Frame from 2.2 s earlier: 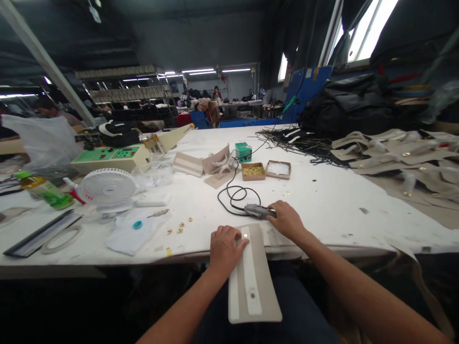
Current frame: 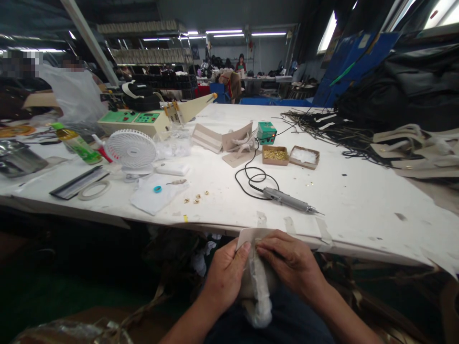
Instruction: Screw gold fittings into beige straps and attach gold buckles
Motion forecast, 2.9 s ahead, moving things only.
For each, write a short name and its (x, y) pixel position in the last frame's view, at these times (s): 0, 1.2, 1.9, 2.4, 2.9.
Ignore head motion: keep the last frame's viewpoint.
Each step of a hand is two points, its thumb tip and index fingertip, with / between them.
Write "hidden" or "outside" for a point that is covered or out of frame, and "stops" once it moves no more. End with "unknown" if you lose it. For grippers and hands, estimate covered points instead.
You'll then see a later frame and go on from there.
beige strap panel: (257, 272) (260, 258) (245, 241) stops
left hand: (252, 242)/(261, 242) (255, 244)/(261, 247) (243, 238)/(249, 240) (245, 239)/(252, 243) (242, 227)/(245, 227)
right hand: (261, 249)/(253, 253) (287, 224)/(289, 218) (259, 276)/(253, 267) (260, 273)/(254, 266) (272, 274)/(272, 253)

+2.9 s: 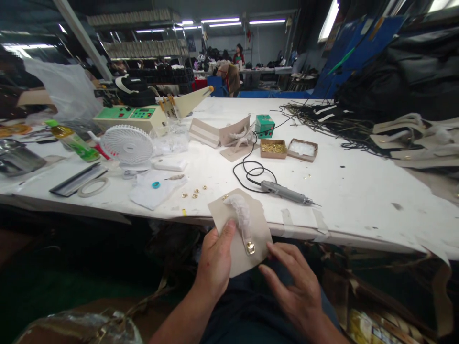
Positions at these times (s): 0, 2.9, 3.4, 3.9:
beige strap panel: hidden (188, 261) (195, 257) (202, 253)
gold buckle: (194, 196) (194, 196) (203, 194) (214, 191)
left hand: (238, 218)/(242, 218) (184, 242)/(188, 244) unknown
right hand: (267, 261)/(268, 242) (203, 199)/(202, 198) (196, 190)/(201, 192) (217, 188)/(214, 194)

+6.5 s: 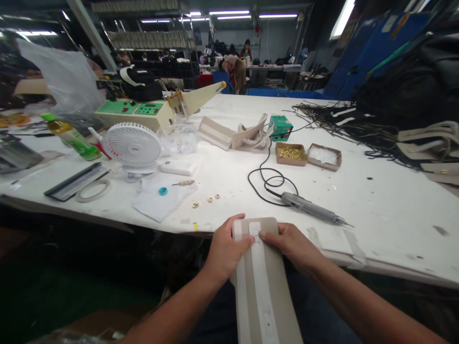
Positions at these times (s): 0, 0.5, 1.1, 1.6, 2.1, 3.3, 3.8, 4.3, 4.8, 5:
beige strap panel: (263, 285) (260, 269) (259, 261) (259, 248) (259, 238) stops
left hand: (252, 237)/(244, 217) (249, 226)/(245, 207) (253, 222)/(255, 217) (255, 222)/(253, 216) stops
right hand: (259, 234)/(257, 240) (261, 226)/(264, 226) (258, 223)/(262, 222) (288, 208)/(285, 201) (395, 213)/(389, 212) (339, 181)/(338, 185) (330, 182)/(334, 187) (337, 183)/(335, 186) (338, 187)/(337, 191) (341, 186)/(338, 190)

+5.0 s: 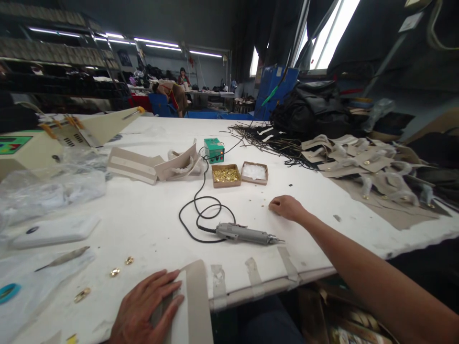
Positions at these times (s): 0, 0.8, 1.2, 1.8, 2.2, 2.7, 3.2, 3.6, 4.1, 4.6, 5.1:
right hand: (273, 205)/(272, 208) (296, 207)/(296, 210) (289, 202)/(288, 205) (264, 204)/(264, 208) (268, 199)/(267, 202) (263, 196)/(267, 199) (267, 198)/(267, 199) (264, 202)/(265, 204) (265, 202)/(265, 204) (266, 201)/(268, 208) (269, 203)/(275, 207)

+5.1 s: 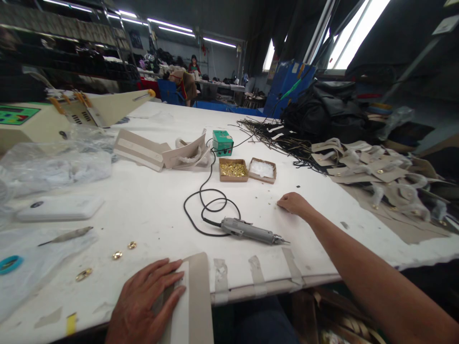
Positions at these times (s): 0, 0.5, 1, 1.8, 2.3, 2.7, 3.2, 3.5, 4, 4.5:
small gold screw: hidden hidden hidden hidden hidden hidden hidden (278, 204) (263, 219) (177, 293)
left hand: (182, 290)/(182, 274) (182, 290)/(183, 273) (182, 290)/(183, 273) (181, 290)/(183, 274) (176, 289)/(181, 279) (178, 293)/(182, 282) (181, 299)/(185, 287) (181, 298)/(182, 287) (184, 299)/(183, 289) (181, 298)/(178, 293)
right hand: (275, 202)/(281, 207) (293, 203)/(294, 200) (298, 200)/(296, 203) (275, 201)/(278, 204) (277, 205)/(276, 207) (277, 206)/(280, 211) (279, 206)/(280, 209) (280, 205)/(282, 211) (263, 220)/(264, 221) (180, 292)/(183, 298)

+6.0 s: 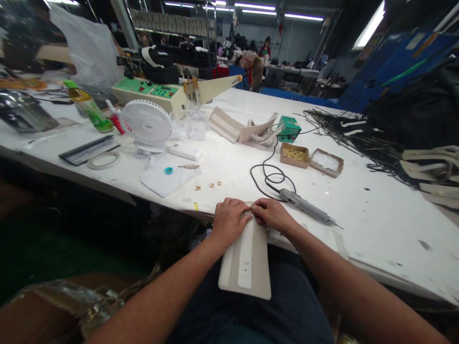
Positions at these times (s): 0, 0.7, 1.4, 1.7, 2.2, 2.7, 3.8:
grey electric screwdriver: (307, 207) (301, 196) (281, 173) (277, 175) (275, 178) (271, 181) (294, 191)
small gold screw: (250, 209) (247, 207) (243, 203) (243, 203) (243, 204) (243, 204) (250, 210)
left hand: (251, 216)/(251, 212) (251, 217)/(250, 212) (252, 216)/(251, 211) (252, 216)/(250, 211) (252, 216)/(249, 212) (253, 214)/(250, 210) (250, 213)/(252, 197)
right hand: (251, 207)/(253, 214) (299, 201)/(300, 196) (256, 179)/(258, 189) (252, 180)/(256, 190) (247, 185)/(252, 192) (244, 189)/(249, 197) (292, 197)/(295, 192)

